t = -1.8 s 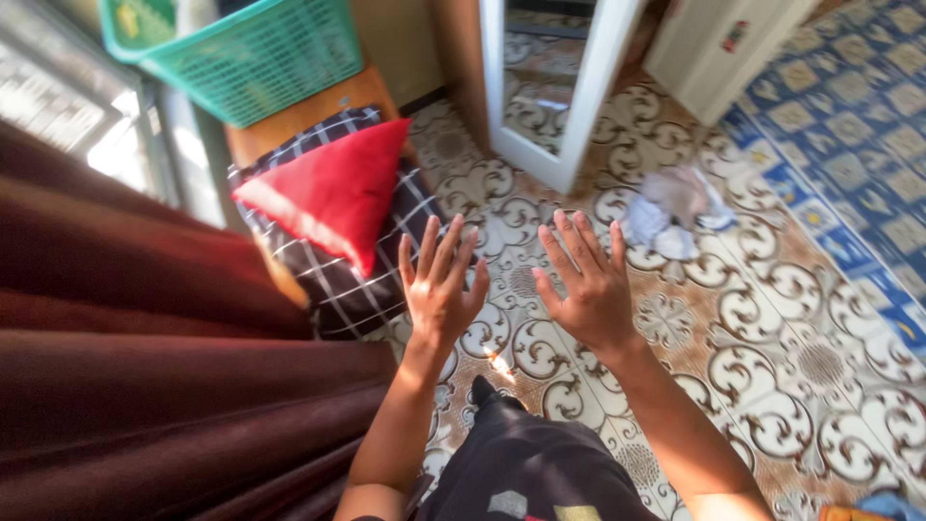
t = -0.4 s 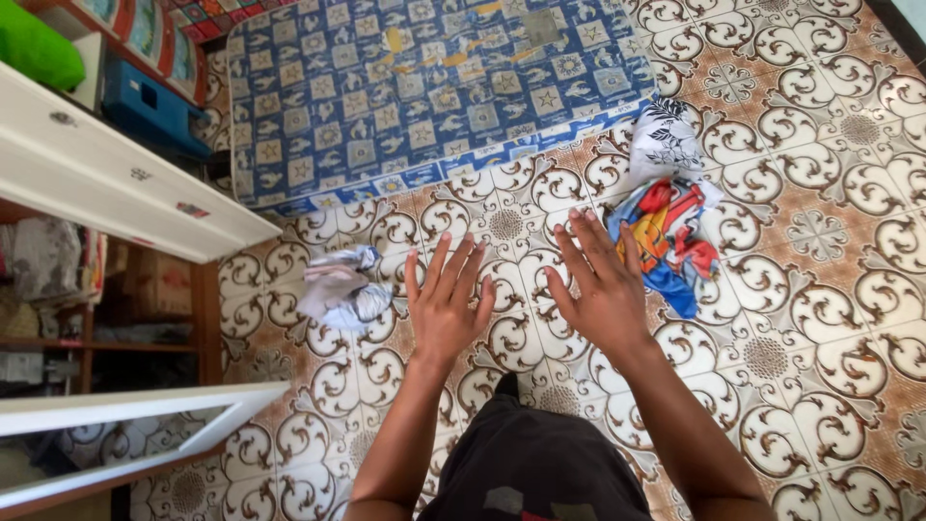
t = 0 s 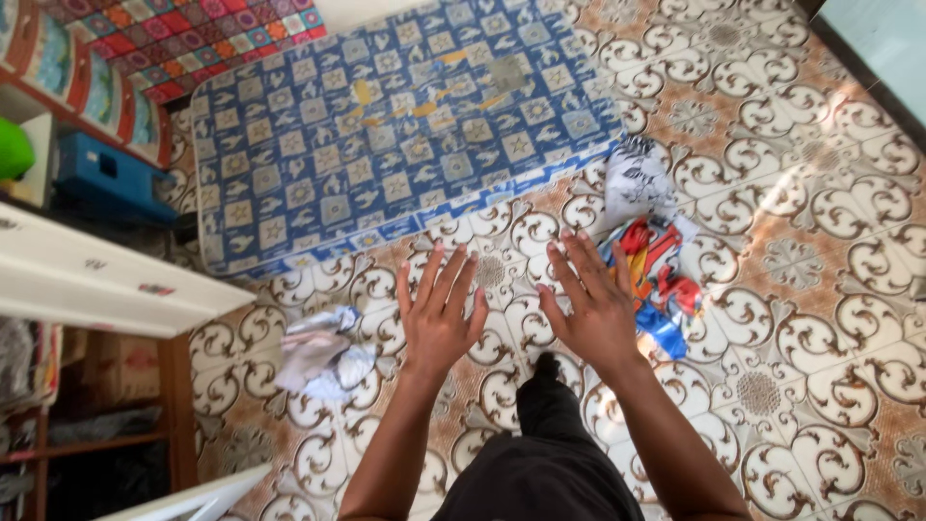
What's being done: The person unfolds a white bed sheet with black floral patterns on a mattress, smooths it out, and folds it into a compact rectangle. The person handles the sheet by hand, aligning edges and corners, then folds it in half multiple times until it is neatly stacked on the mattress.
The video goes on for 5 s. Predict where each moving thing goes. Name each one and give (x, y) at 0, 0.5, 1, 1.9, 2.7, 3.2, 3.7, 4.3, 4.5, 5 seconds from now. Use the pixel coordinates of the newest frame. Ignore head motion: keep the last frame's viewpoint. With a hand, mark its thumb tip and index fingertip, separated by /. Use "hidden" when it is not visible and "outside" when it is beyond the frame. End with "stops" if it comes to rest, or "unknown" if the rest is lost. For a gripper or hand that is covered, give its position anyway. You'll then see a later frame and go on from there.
white bed sheet with black floral pattern: (638, 179) (638, 179) (638, 179) (638, 179) (639, 183) (648, 107) (577, 98) (447, 69) (415, 51) (402, 110)
left hand: (478, 289)/(472, 261) (529, 146)/(527, 122) (557, 65)/(562, 41) (607, 199)/(594, 185) (616, 191)/(616, 187) (615, 147)/(617, 136) (526, 149)/(531, 138) (430, 151)/(418, 134) (422, 140)/(411, 124) (392, 116)/(376, 109)
right hand: (543, 286)/(550, 250) (585, 138)/(592, 102) (598, 71)/(610, 36) (609, 187)/(629, 172) (593, 222)/(629, 201) (589, 180)/(631, 158) (581, 147)/(604, 121) (477, 97)/(484, 74) (462, 83)/(449, 59) (423, 125)/(413, 118)

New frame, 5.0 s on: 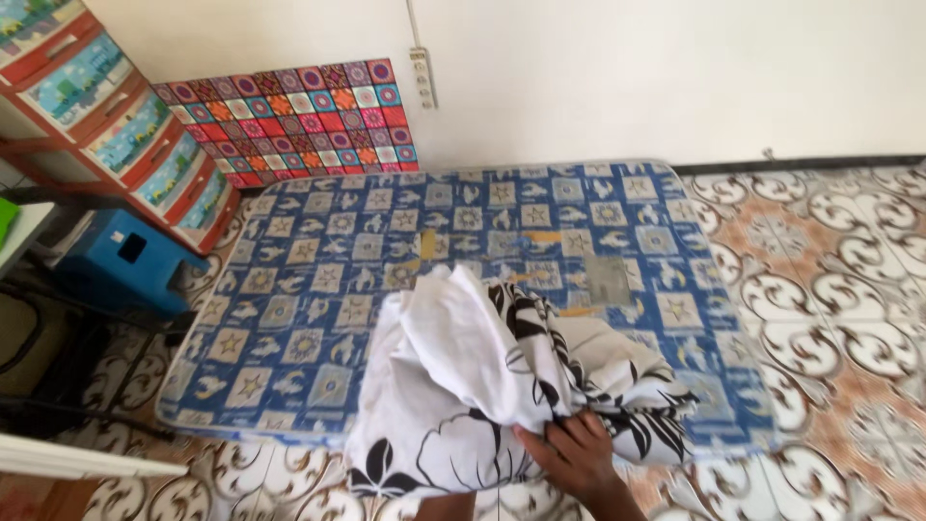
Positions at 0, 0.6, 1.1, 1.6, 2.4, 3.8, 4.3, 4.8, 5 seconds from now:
white bed sheet with black floral pattern: (499, 384) (514, 385) (516, 331) (520, 307) (524, 290) (510, 271) (508, 211) (482, 224) (481, 254)
left hand: (480, 338)/(460, 317) (498, 384)/(486, 368) (517, 391)/(515, 373) (516, 403)/(518, 375) (487, 356)/(467, 346) (483, 343)/(473, 333) (480, 291)/(485, 284) (481, 272)/(480, 252) (481, 284)/(480, 266)
right hand: (531, 433)/(517, 424) (535, 425)/(520, 407) (530, 360)/(541, 343) (535, 339)/(539, 333) (547, 337)/(546, 334) (520, 340)/(520, 333) (496, 317)/(502, 295) (502, 303)/(506, 257) (499, 324)/(501, 287)

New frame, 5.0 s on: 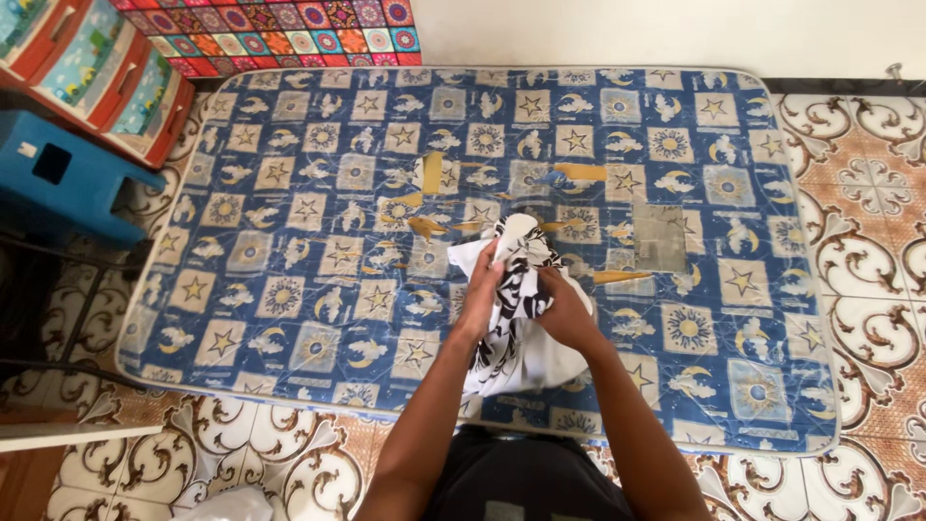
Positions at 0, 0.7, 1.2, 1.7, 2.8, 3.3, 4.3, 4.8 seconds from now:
white bed sheet with black floral pattern: (521, 307) (523, 287) (547, 297) (525, 295) (508, 271) (427, 235) (475, 269) (497, 244)
left hand: (502, 262)/(500, 235) (410, 199)/(407, 186) (541, 246)/(541, 235) (508, 212)/(517, 211) (450, 208)/(469, 192) (243, 129)/(232, 112) (460, 186)/(468, 168) (359, 178)/(371, 157)
right hand: (522, 310)/(526, 264) (598, 230)/(593, 213) (560, 228)/(560, 211) (530, 258)/(541, 221) (528, 242)/(554, 226) (593, 220)/(596, 219) (526, 204)/(515, 194) (678, 144)/(680, 116)

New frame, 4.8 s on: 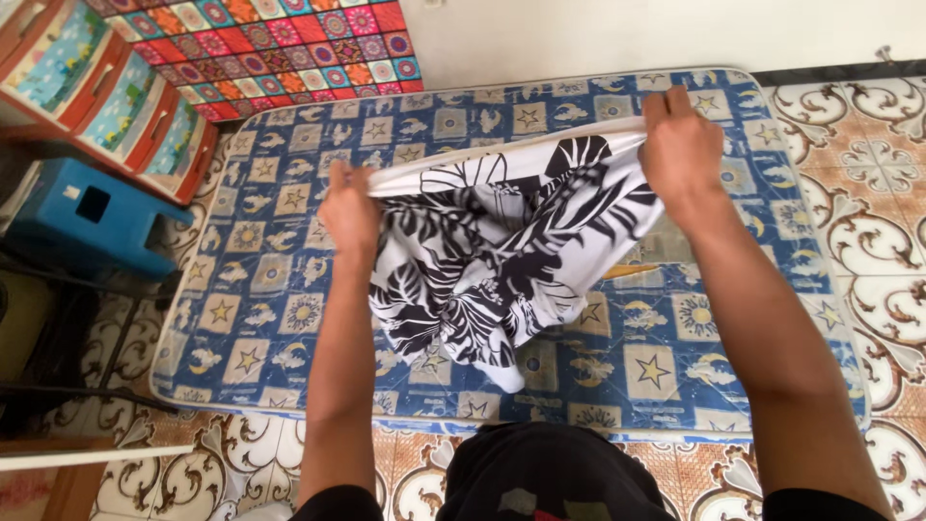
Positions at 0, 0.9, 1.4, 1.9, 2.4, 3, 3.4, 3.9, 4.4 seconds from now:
white bed sheet with black floral pattern: (492, 246) (514, 299) (515, 267) (498, 228) (527, 279) (508, 252) (499, 272) (501, 280) (496, 267)
left hand: (360, 192)/(370, 171) (486, 296)/(477, 248) (475, 186)/(494, 164) (325, 160)/(334, 139) (532, 236)/(515, 217) (469, 189)/(450, 174) (564, 284)/(536, 236) (506, 219)/(513, 211) (483, 211)/(471, 214)
right hand: (655, 141)/(654, 115) (579, 222)/(577, 215) (617, 198)/(614, 180) (694, 159)/(682, 144) (537, 200)/(535, 191) (544, 218)/(549, 225) (553, 172)/(546, 172) (513, 260)/(532, 165) (564, 188)/(560, 170)

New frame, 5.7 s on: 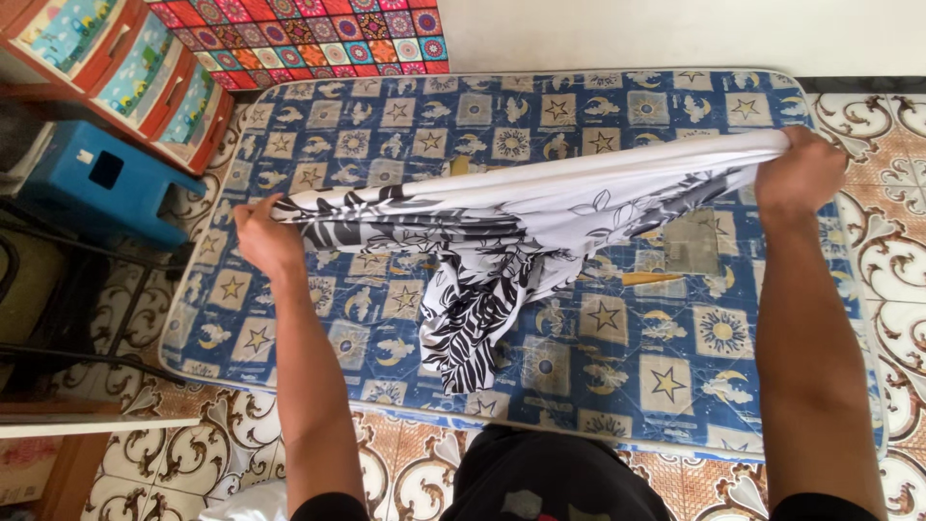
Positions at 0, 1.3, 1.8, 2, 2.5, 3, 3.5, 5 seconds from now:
white bed sheet with black floral pattern: (499, 239) (463, 263) (440, 245) (454, 198) (533, 265) (539, 286) (555, 213) (551, 266)
left hand: (278, 208)/(274, 193) (412, 194)/(422, 182) (334, 163)/(339, 150) (289, 140)/(284, 126) (370, 307)/(377, 305) (496, 325)/(493, 306) (510, 180)/(497, 156) (461, 367)/(475, 358)
right hand: (790, 148)/(778, 136) (527, 257)/(533, 221) (553, 192)/(547, 167) (594, 95)/(594, 84) (637, 306)/(640, 287) (605, 333)/(610, 306) (590, 208)/(598, 182) (572, 331)/(577, 323)

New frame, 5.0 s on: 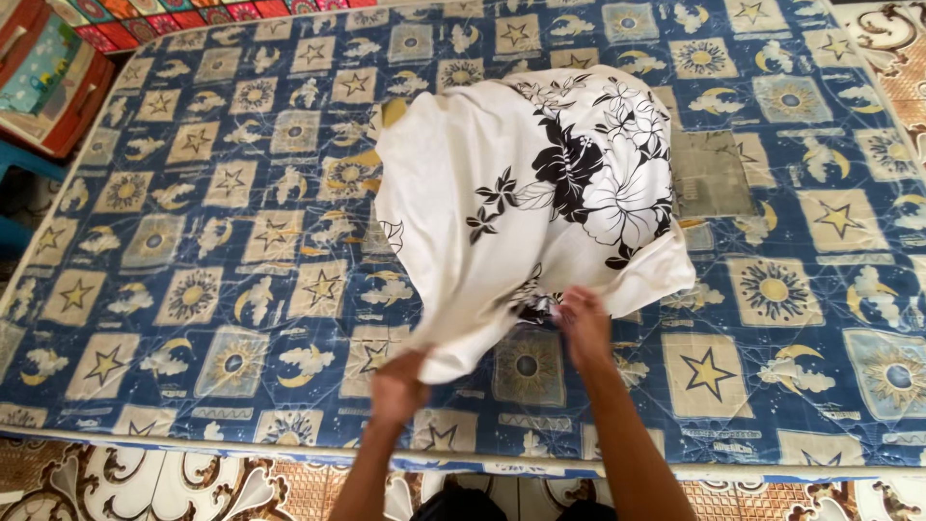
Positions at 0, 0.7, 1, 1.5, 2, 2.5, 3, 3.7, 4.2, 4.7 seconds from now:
white bed sheet with black floral pattern: (532, 203) (500, 218) (497, 225) (503, 221) (518, 182) (495, 11) (476, 140) (443, 98) (444, 165) (476, 151)
left hand: (411, 359)/(431, 344) (551, 348)/(551, 313) (512, 374)/(530, 361) (486, 358)/(451, 314) (511, 255)/(546, 224) outside (491, 89)/(464, 21) outside (459, 179)/(408, 85) outside
right hand: (569, 296)/(574, 286) (556, 336)/(552, 322) (600, 285)/(570, 289) (547, 281)/(539, 280) (618, 174)/(679, 152) outside (523, 12)/outside (718, 29)/outside (601, 72)/(583, 52) (621, 105)/(611, 75)

